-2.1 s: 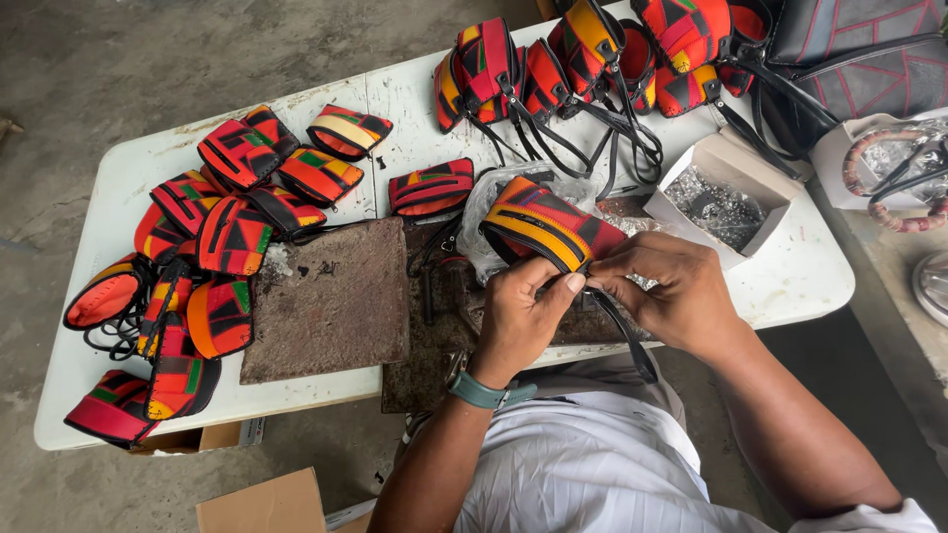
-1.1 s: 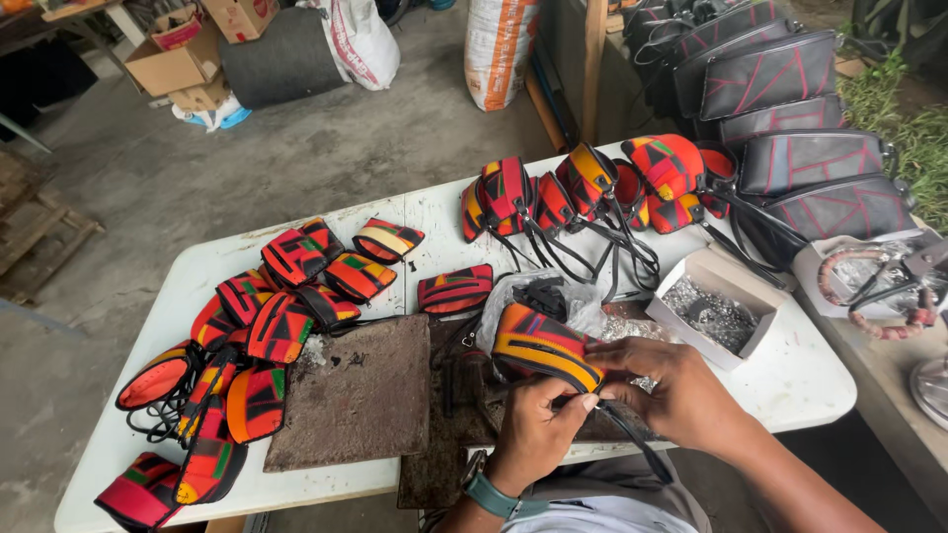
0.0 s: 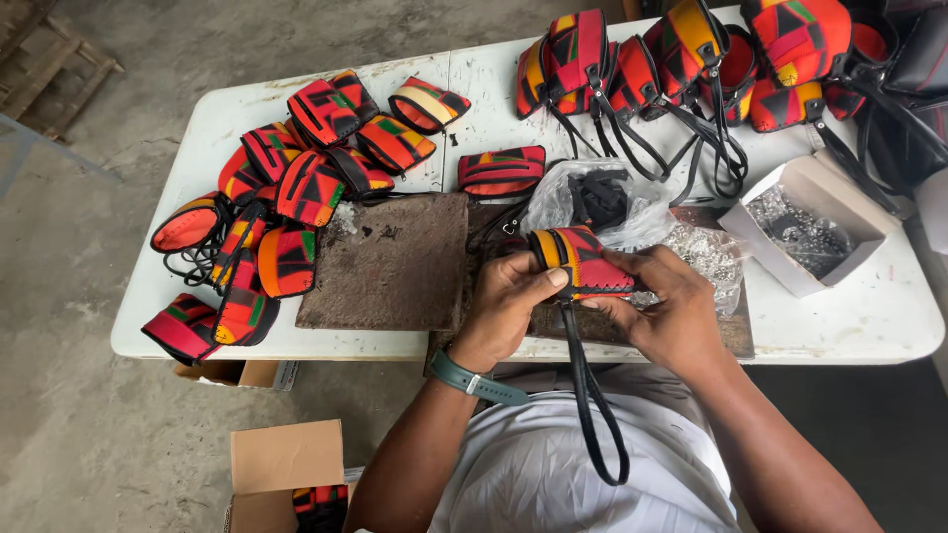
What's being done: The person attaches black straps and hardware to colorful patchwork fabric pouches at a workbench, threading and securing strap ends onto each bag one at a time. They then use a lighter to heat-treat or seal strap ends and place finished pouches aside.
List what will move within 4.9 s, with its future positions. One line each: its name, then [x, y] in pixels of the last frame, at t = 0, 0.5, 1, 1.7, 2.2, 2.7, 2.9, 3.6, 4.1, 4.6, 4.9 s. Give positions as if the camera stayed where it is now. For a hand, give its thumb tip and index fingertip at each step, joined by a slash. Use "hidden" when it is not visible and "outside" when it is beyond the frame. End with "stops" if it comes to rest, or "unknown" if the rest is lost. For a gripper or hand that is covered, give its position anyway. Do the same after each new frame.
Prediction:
patchwork pouch with yellow band and black strap: [581, 264] [573, 261] [580, 265] [592, 271] [590, 278] [591, 281] [586, 277] [615, 286] [621, 270] [616, 254] [612, 262]
left hand: [561, 276]/[574, 263] [567, 269]/[575, 254] [561, 263]/[573, 253] [581, 263]/[584, 249] [566, 248]/[577, 252] [582, 267]/[582, 270] [576, 263]/[572, 266] [591, 280]/[587, 284] [604, 278]/[601, 273] [616, 283]/[615, 271] [624, 301]/[620, 291]
right hand: [587, 305]/[608, 254] [569, 330]/[600, 251] [591, 292]/[604, 248] [606, 254]/[616, 223] [619, 273]/[601, 262] [599, 282]/[601, 267] [637, 276]/[641, 257] [797, 231]/[804, 245] [639, 303]/[640, 288] [631, 291]/[638, 276] [638, 298]/[653, 273]

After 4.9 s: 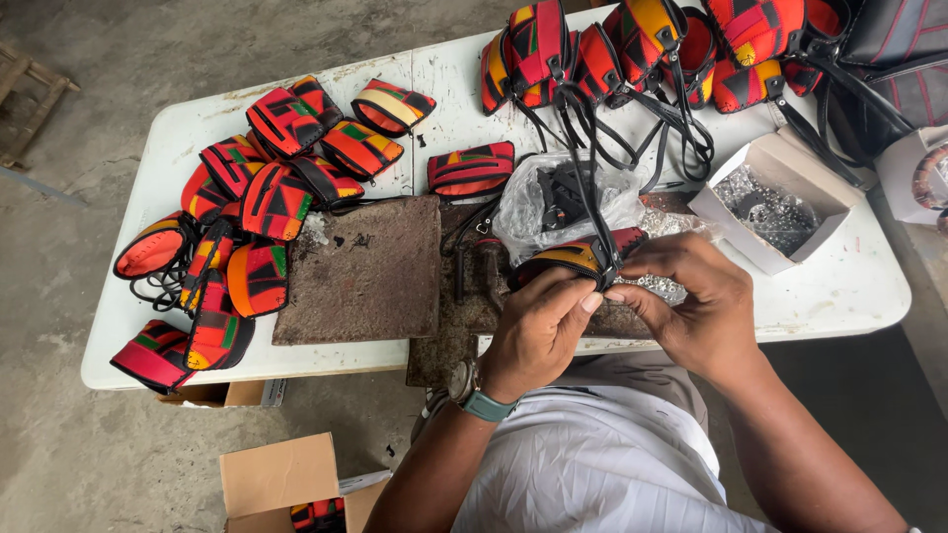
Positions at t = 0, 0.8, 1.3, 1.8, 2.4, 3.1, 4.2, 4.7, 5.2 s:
patchwork pouch with yellow band and black strap: [584, 259] [589, 267] [580, 280] [578, 276] [595, 312] [568, 375] [459, 405] [465, 406] [468, 404]
metal claw hammer: hidden hidden hidden hidden hidden [563, 276] [563, 276] [557, 281] [495, 320]
metal rivet-setting punch: [458, 274] [458, 274] [458, 274] [458, 274] [458, 274] [458, 274] [431, 370] [445, 371] [452, 375]
left hand: [598, 298]/[594, 287] [586, 289]/[582, 288] [581, 291]/[581, 288] [588, 300]/[584, 290] [558, 297]/[571, 296] [553, 323]/[552, 328] [448, 378]/[444, 365] [457, 384]/[451, 371] [459, 382]/[454, 366]
right hand: [612, 292]/[625, 267] [601, 287]/[640, 265] [599, 297]/[607, 285] [601, 299]/[618, 280] [614, 316]/[619, 256] [612, 404]/[602, 371] [486, 428]/[475, 404] [541, 295]/[548, 271] [529, 317]/[512, 287]

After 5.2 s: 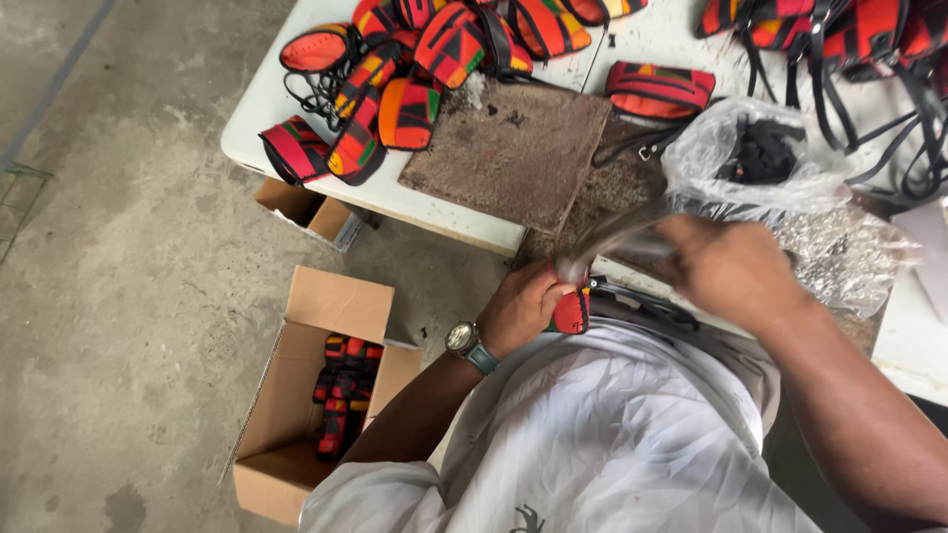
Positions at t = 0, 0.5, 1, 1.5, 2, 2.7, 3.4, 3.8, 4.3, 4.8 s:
patchwork pouch with yellow band and black strap: [569, 308] [568, 308] [569, 309] [553, 317] [691, 223] [636, 214] [659, 181] [674, 195] [666, 211] [587, 324]
metal claw hammer: [652, 237] [657, 239] [740, 254] [765, 253] stops
metal rivet-setting punch: [561, 277] [558, 272] [555, 267] [594, 223] hidden hidden hidden hidden hidden [584, 191]
left hand: [570, 285]/[571, 269] [568, 286]/[565, 272] [568, 281]/[563, 267] [597, 240]/[579, 233] [682, 230]/[638, 228] [624, 227]/[630, 236] [652, 261]/[652, 254] [657, 296]/[695, 277] [675, 305]/[666, 286] [581, 311]/[581, 318]
right hand: [672, 253]/[670, 217] [708, 262]/[703, 218] [698, 281]/[710, 245] [581, 351]/[575, 325] [724, 303]/[721, 273] [650, 269]/[660, 239] [691, 273]/[695, 266] [700, 296]/[711, 294] [686, 294]/[702, 274] [603, 370]/[600, 344]

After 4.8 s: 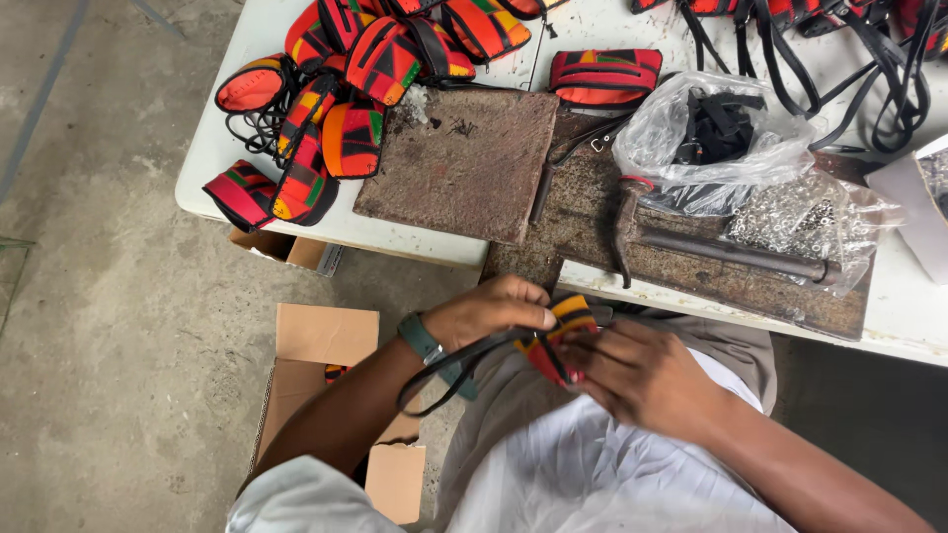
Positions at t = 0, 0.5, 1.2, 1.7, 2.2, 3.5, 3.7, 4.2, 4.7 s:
patchwork pouch with yellow band and black strap: [560, 336] [536, 305] [536, 301] [534, 302] [539, 301] [547, 308] [548, 304] [550, 311] [547, 302]
metal claw hammer: [714, 252] [714, 252] [714, 252] [714, 252] [714, 252] [610, 262] [619, 254] [643, 235] [701, 229]
metal rivet-setting punch: [541, 194] [541, 194] [553, 209] [562, 220] [520, 267] [521, 290] [526, 281] [514, 278] [502, 274]
left hand: [554, 322]/[556, 328] [527, 282]/[513, 274] [555, 195]/[557, 183] [571, 224]/[559, 225] [532, 284]/[524, 257] [531, 297]/[531, 278] [533, 293]/[529, 278] [533, 289]/[530, 275] [521, 283]/[514, 271]
right hand: [580, 386]/[571, 360] [546, 340]/[544, 315] [551, 334]/[546, 310] [552, 335]/[547, 310] [550, 334]/[547, 309] [642, 265]/[635, 233] [803, 171]/[834, 137] [651, 243]/[659, 207] [689, 247]/[674, 212]

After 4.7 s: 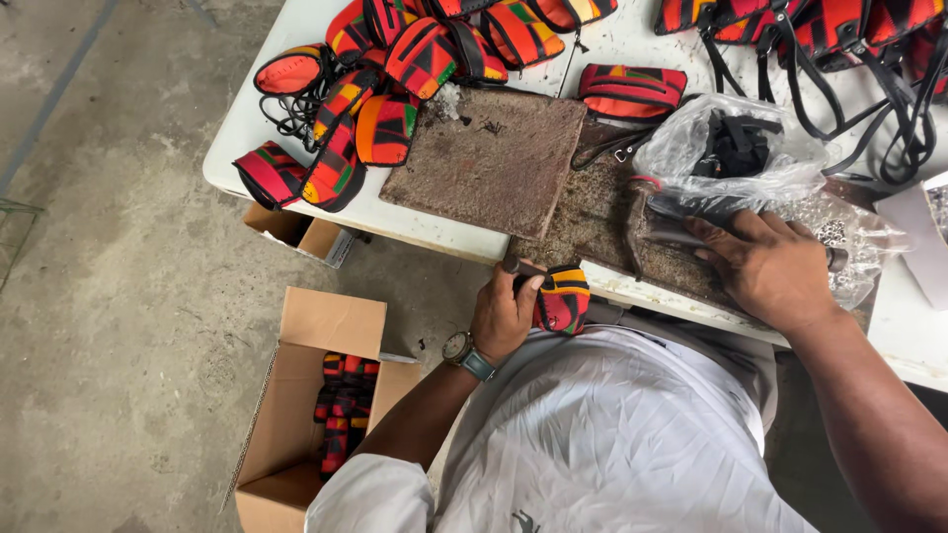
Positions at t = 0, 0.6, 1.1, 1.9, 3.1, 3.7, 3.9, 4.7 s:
patchwork pouch with yellow band and black strap: [561, 299] [599, 307] [712, 180] [607, 196] [687, 243] [676, 218] [693, 161] outside
patchwork pouch with cream band: [575, 9] [575, 9] [575, 9] [575, 9] [575, 9] [575, 9] [575, 9] outside
metal rivet-setting punch: [520, 268] [568, 207] hidden hidden hidden hidden hidden [575, 182]
left hand: [538, 279]/[532, 266] [569, 226]/[552, 218] [638, 195]/[650, 145] [583, 202]/[570, 165] [636, 270]/[623, 226] [634, 215]/[649, 180] [661, 156]/[671, 104] outside
right hand: [701, 256]/[690, 222] [620, 325]/[630, 296] [749, 214]/[773, 181] [859, 136]/[828, 165] [933, 106]/outside [743, 275]/[776, 177] [709, 226]/[718, 148] outside

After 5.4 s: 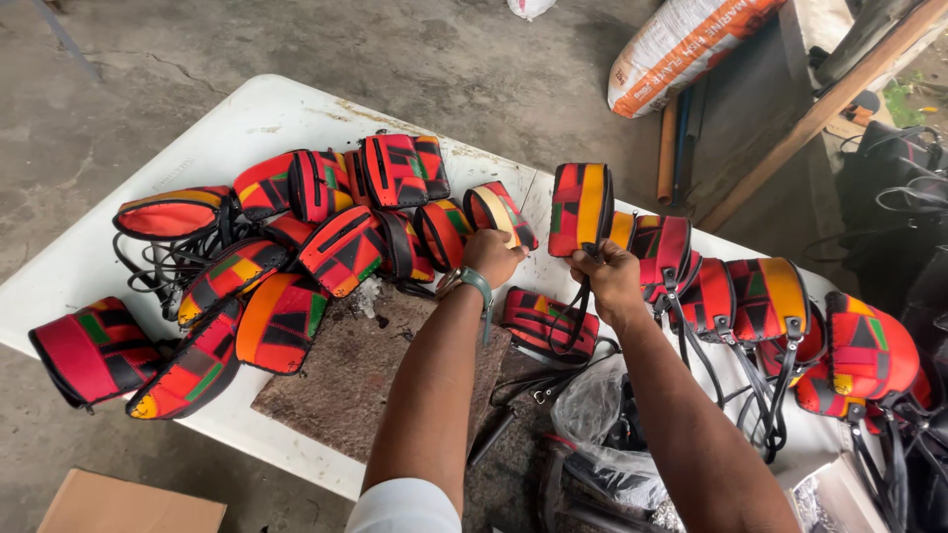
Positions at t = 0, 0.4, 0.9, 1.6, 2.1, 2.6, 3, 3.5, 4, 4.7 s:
patchwork pouch with yellow band and black strap: [581, 209] [558, 227] [566, 239] [609, 248] [577, 236] [552, 232] [553, 240] stops
patchwork pouch with cream band: [501, 216] [500, 225] [513, 251] [472, 288] [467, 300] [479, 313] [579, 359] [643, 492] outside outside
left hand: [537, 241]/[513, 234] [527, 243]/[514, 239] [497, 261]/[489, 242] [457, 302]/[446, 287] [452, 313]/[442, 298] [461, 329]/[452, 316] [518, 363]/[515, 349] outside outside outside/[598, 507]
right hand: [571, 245]/[572, 241] [549, 246]/[557, 243] [602, 266]/[619, 257] [605, 260]/[613, 228] [577, 259]/[583, 246] [558, 229]/[563, 236] [632, 317]/[611, 305] [691, 521]/[688, 461] outside [707, 530]/[703, 520]

